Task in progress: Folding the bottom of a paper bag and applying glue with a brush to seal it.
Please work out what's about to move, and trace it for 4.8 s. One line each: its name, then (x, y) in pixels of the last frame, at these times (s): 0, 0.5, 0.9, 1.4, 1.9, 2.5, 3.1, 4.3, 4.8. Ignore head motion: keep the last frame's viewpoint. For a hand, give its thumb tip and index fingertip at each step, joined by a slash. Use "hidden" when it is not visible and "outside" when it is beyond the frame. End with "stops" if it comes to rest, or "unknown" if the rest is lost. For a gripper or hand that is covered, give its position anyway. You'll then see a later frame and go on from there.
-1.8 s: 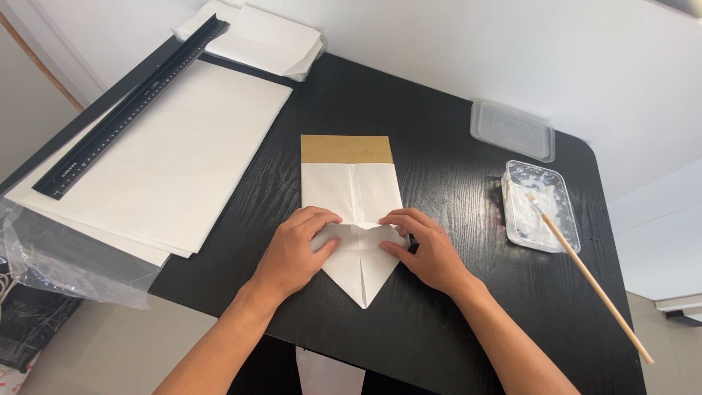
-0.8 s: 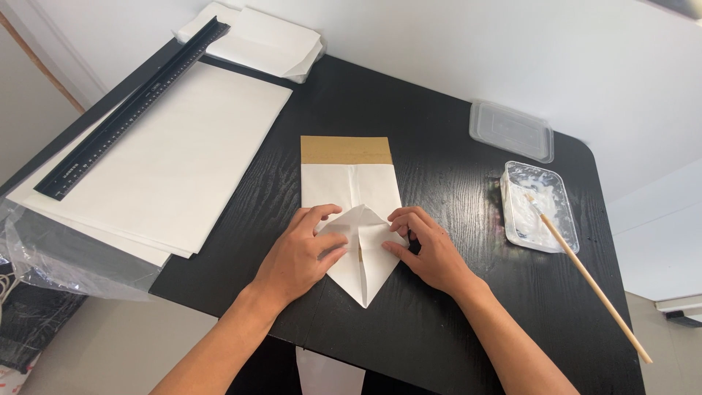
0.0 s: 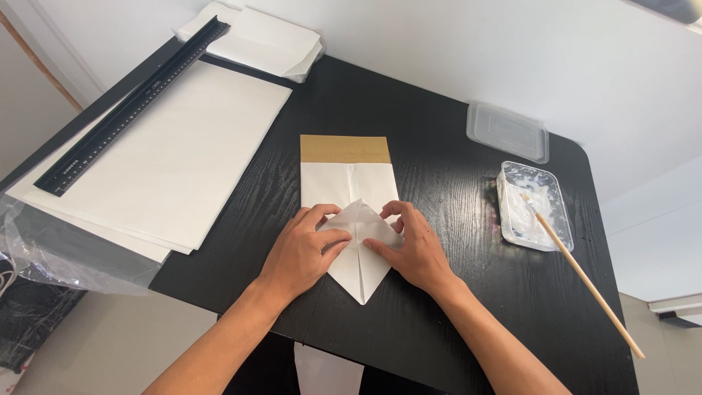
left hand: (346, 242)/(348, 236) (339, 238)/(339, 218) (338, 237)/(343, 227) (337, 237)/(346, 233) (334, 240)/(349, 239) (340, 242)/(349, 249) (339, 241)/(358, 244) (333, 247)/(351, 254) (333, 245)/(350, 257)
right hand: (368, 244)/(386, 216) (373, 237)/(376, 217) (378, 239)/(372, 226) (382, 242)/(372, 232) (384, 244)/(370, 239) (383, 247)/(368, 249) (380, 247)/(367, 252) (383, 253)/(365, 252) (393, 242)/(377, 236)

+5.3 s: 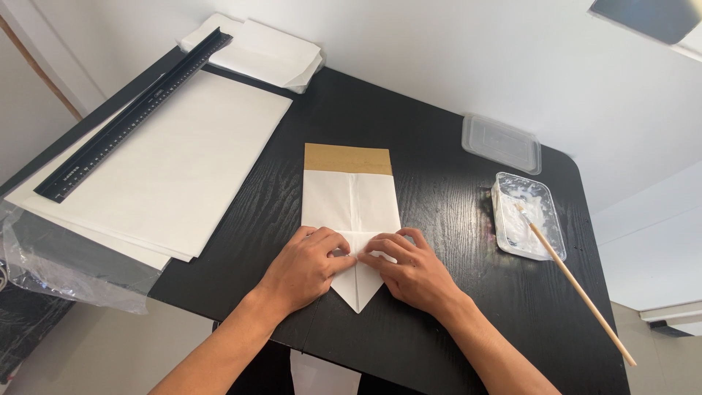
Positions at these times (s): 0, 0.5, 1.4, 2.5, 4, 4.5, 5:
white paper bag with brown top: (351, 221) (351, 221) (352, 221) (352, 222) (352, 222) (345, 250) (348, 253)
left hand: (334, 253)/(350, 266) (335, 253)/(352, 266) (329, 246)/(345, 247) (330, 251)/(347, 258) (337, 331)/(355, 314) (349, 386)/(372, 320) (365, 365)/(374, 332)
right hand: (381, 258)/(364, 261) (380, 259)/(364, 263) (380, 261)/(363, 262) (394, 254)/(371, 254) (390, 320)/(358, 312) (396, 355)/(375, 350) (383, 364)/(378, 332)

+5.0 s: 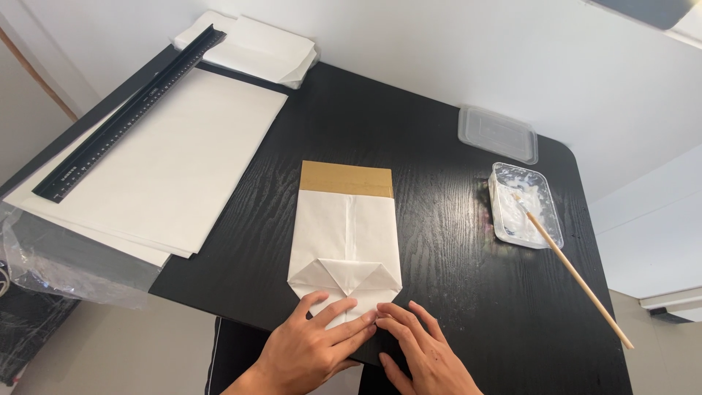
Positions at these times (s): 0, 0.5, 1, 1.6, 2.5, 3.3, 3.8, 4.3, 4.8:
white paper bag with brown top: (346, 246) (346, 247) (345, 259) (351, 276) (333, 233) (332, 231) (335, 234) (345, 252) (347, 252)
left hand: (365, 355)/(373, 323) (362, 357)/(359, 343) (323, 347)/(323, 337) (325, 357)/(321, 358) (387, 364)/(365, 297) (385, 367)/(369, 303) (382, 372)/(370, 310) (345, 365)/(341, 326) (105, 213)/(38, 187)
right hand: (383, 354)/(378, 323) (371, 367)/(372, 319) (370, 367)/(374, 338) (376, 364)/(379, 365) (333, 391)/(366, 299) (342, 371)/(375, 299) (367, 365)/(386, 302) (403, 324)/(385, 295) (400, 326)/(386, 294)

